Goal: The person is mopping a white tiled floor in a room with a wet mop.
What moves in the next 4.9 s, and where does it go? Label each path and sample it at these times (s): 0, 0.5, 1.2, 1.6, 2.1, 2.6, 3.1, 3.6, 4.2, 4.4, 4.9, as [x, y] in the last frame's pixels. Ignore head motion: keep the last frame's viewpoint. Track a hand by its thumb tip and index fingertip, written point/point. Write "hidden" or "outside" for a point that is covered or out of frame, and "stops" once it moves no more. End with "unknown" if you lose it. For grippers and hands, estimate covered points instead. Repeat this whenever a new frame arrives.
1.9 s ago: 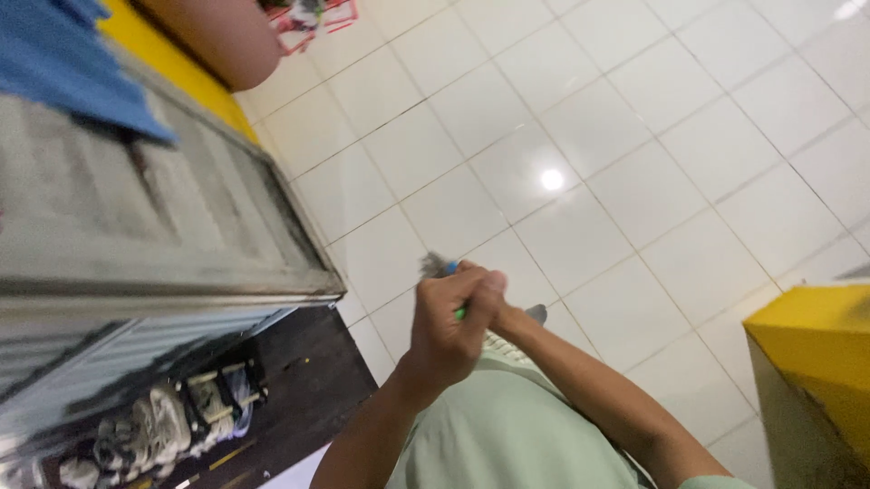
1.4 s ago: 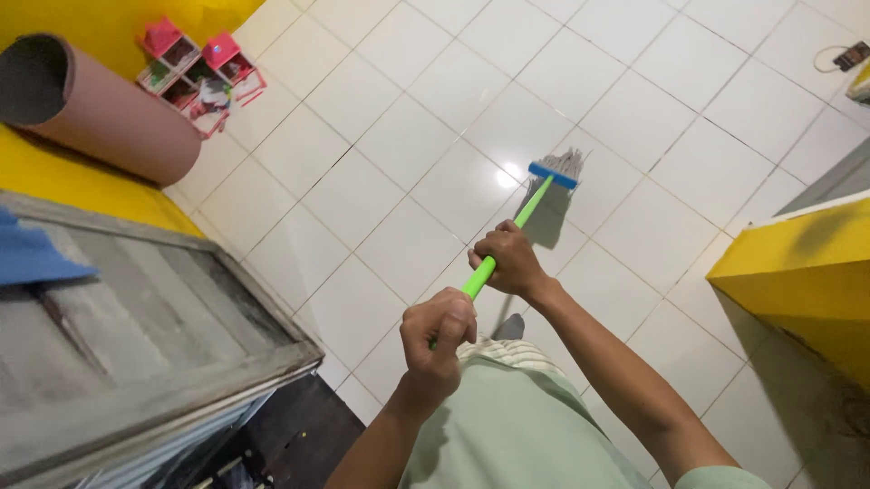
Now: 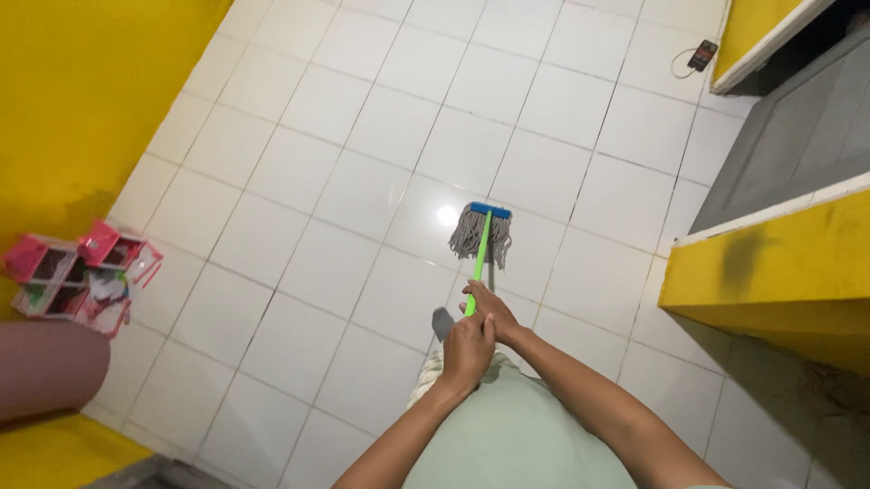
string mop with green handle and blue head: [485, 230] [469, 169] [482, 81] [524, 55] [540, 9] outside outside outside outside outside outside
left hand: [491, 315]/[487, 330] [480, 249]/[477, 261] [518, 164]/[501, 174] [541, 126]/[526, 131] [539, 93]/[527, 99] [598, 20]/[582, 32] outside outside outside outside outside
right hand: [464, 311]/[466, 290] [456, 252]/[454, 231] [470, 176]/[476, 178] [493, 146]/[497, 147] [500, 105]/[506, 107] [549, 46]/[556, 48] outside outside outside outside outside

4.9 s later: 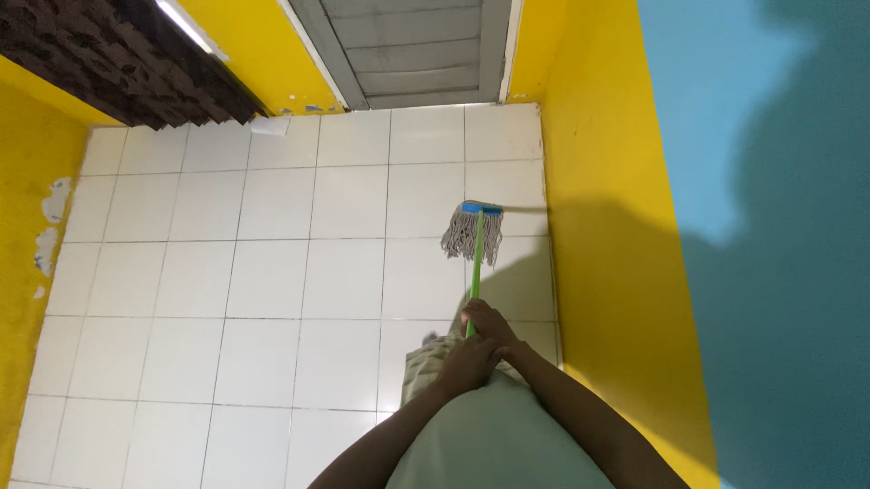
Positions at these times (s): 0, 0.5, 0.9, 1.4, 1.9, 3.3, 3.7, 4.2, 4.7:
string mop with green handle and blue head: [478, 231] [493, 182] [495, 138] [510, 87] [522, 45] [417, 22] [332, 38] [357, 41] [462, 36]
left hand: [504, 352]/[499, 350] [515, 289]/[504, 292] [503, 240]/[498, 244] [501, 192]/[490, 196] [543, 86]/[534, 97] [371, 7]/[382, 34] [347, 40]/[356, 55] [363, 28]/[365, 51] [425, 52]/[424, 64]
right hand: [465, 324]/[468, 323] [476, 274]/[481, 269] [469, 233]/[475, 225] [473, 172]/[480, 166] [498, 102]/[512, 111] [383, 87]/[384, 72] [349, 115]/[351, 110] [365, 117]/[373, 111] [437, 109]/[443, 106]

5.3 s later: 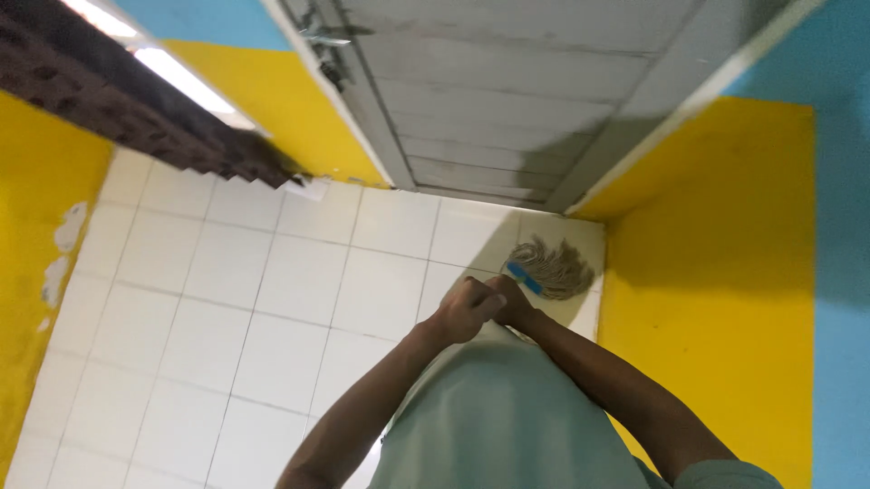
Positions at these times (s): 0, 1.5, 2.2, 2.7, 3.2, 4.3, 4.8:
string mop with green handle and blue head: [530, 277] [436, 288] [586, 316] [578, 321] [571, 315] [338, 317] [469, 314]
left hand: [502, 298]/[484, 317] [445, 337]/[441, 353] [524, 354]/[521, 367] [486, 359]/[491, 383] [485, 346]/[492, 371] [409, 371]/[415, 376] [473, 376]/[467, 386]
right hand: [474, 302]/[487, 303] [431, 334]/[443, 328] [514, 340]/[523, 334] [502, 356]/[502, 352] [497, 348]/[506, 331] [376, 358]/[374, 356] [461, 353]/[470, 344]

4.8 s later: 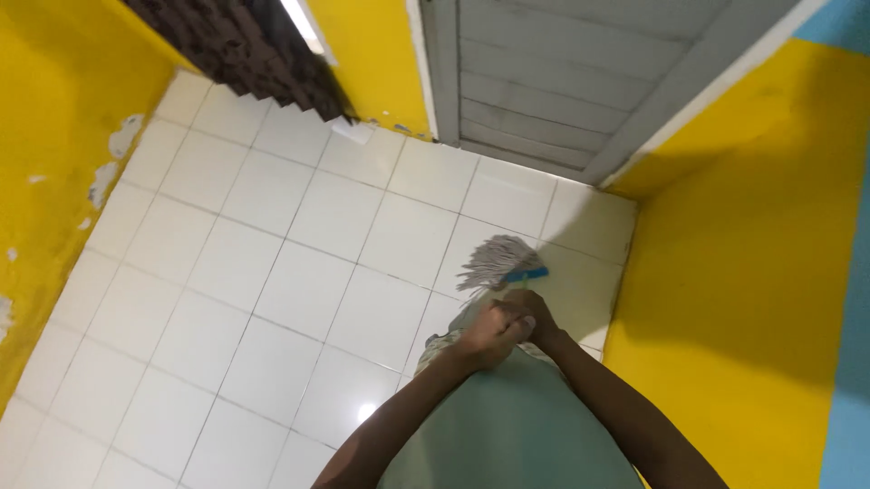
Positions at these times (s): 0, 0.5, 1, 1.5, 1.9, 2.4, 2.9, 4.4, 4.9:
string mop with green handle and blue head: [518, 273] [590, 337] [492, 293] [373, 287] [435, 308] [546, 335] [597, 362] [362, 361] [507, 383]
left hand: [528, 321]/[518, 333] [534, 338]/[510, 351] [488, 350]/[485, 360] [449, 338]/[449, 349] [486, 363]/[493, 359] [569, 404]/[555, 407] [561, 435]/[544, 446] [388, 442]/[395, 450] [477, 453]/[469, 460]
right hand: [497, 318]/[507, 310] [526, 346]/[529, 344] [466, 330]/[469, 336] [402, 329]/[404, 320] [447, 341]/[449, 339] [514, 357]/[523, 361] [531, 387]/[539, 392] [380, 408]/[392, 400] [474, 422]/[484, 415]

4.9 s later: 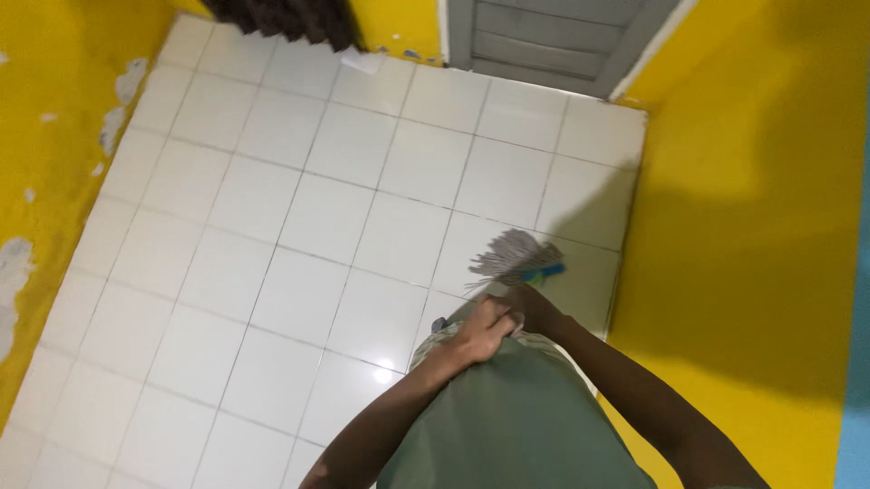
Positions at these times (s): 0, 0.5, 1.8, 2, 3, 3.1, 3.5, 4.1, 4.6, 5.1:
string mop with green handle and blue head: [536, 270] [570, 296] [508, 295] [542, 301] [413, 323] [373, 324] [359, 344] [545, 338] [552, 381] [381, 338]
left hand: [516, 318]/[508, 328] [529, 348]/[504, 354] [514, 400]/[509, 405] [530, 413]/[522, 410] [462, 433]/[448, 438] [445, 431]/[434, 436] [410, 427]/[415, 423] [516, 433]/[503, 426] [503, 448]/[482, 450] [409, 452]/[411, 459]
right hand: [501, 324]/[511, 316] [509, 326]/[521, 329] [485, 351]/[497, 352] [503, 355]/[513, 357] [407, 369]/[415, 369] [385, 380]/[393, 377] [376, 378]/[381, 376] [506, 382]/[515, 383] [494, 392]/[503, 388] [378, 385]/[388, 378]

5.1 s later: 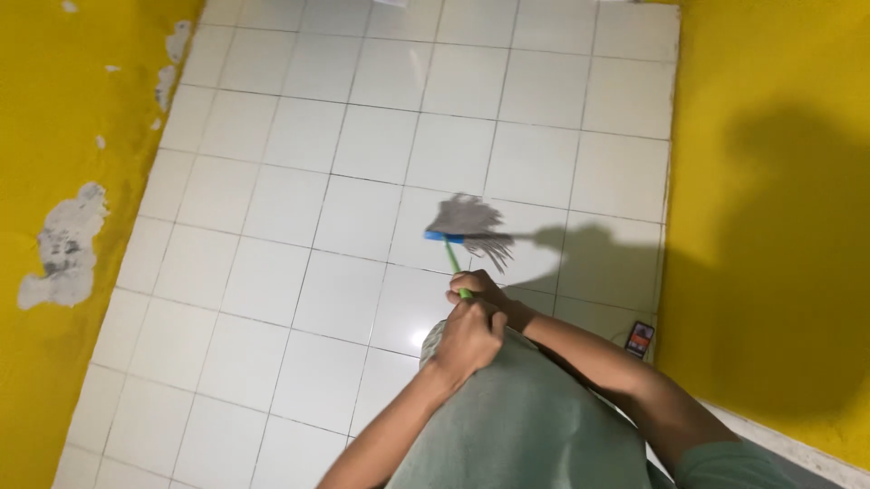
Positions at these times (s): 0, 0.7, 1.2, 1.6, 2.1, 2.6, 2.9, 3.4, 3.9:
string mop with green handle and blue head: [449, 236] [522, 284] [630, 300] [574, 321] [435, 333] [485, 347] [532, 342] [534, 368] [426, 377]
left hand: [495, 317]/[496, 329] [563, 358]/[560, 364] [580, 402]/[570, 405] [561, 426]/[547, 431] [510, 434]/[507, 442] [509, 431]/[508, 433] [525, 438]/[518, 435] [505, 441]/[486, 454] [469, 459]/[468, 472]
right hand: [447, 294]/[456, 285] [512, 328]/[519, 328] [561, 340]/[568, 353] [520, 354]/[537, 369] [447, 387]/[451, 381] [473, 380]/[479, 379] [504, 370]/[513, 381] [487, 391]/[495, 387] [419, 412]/[436, 413]

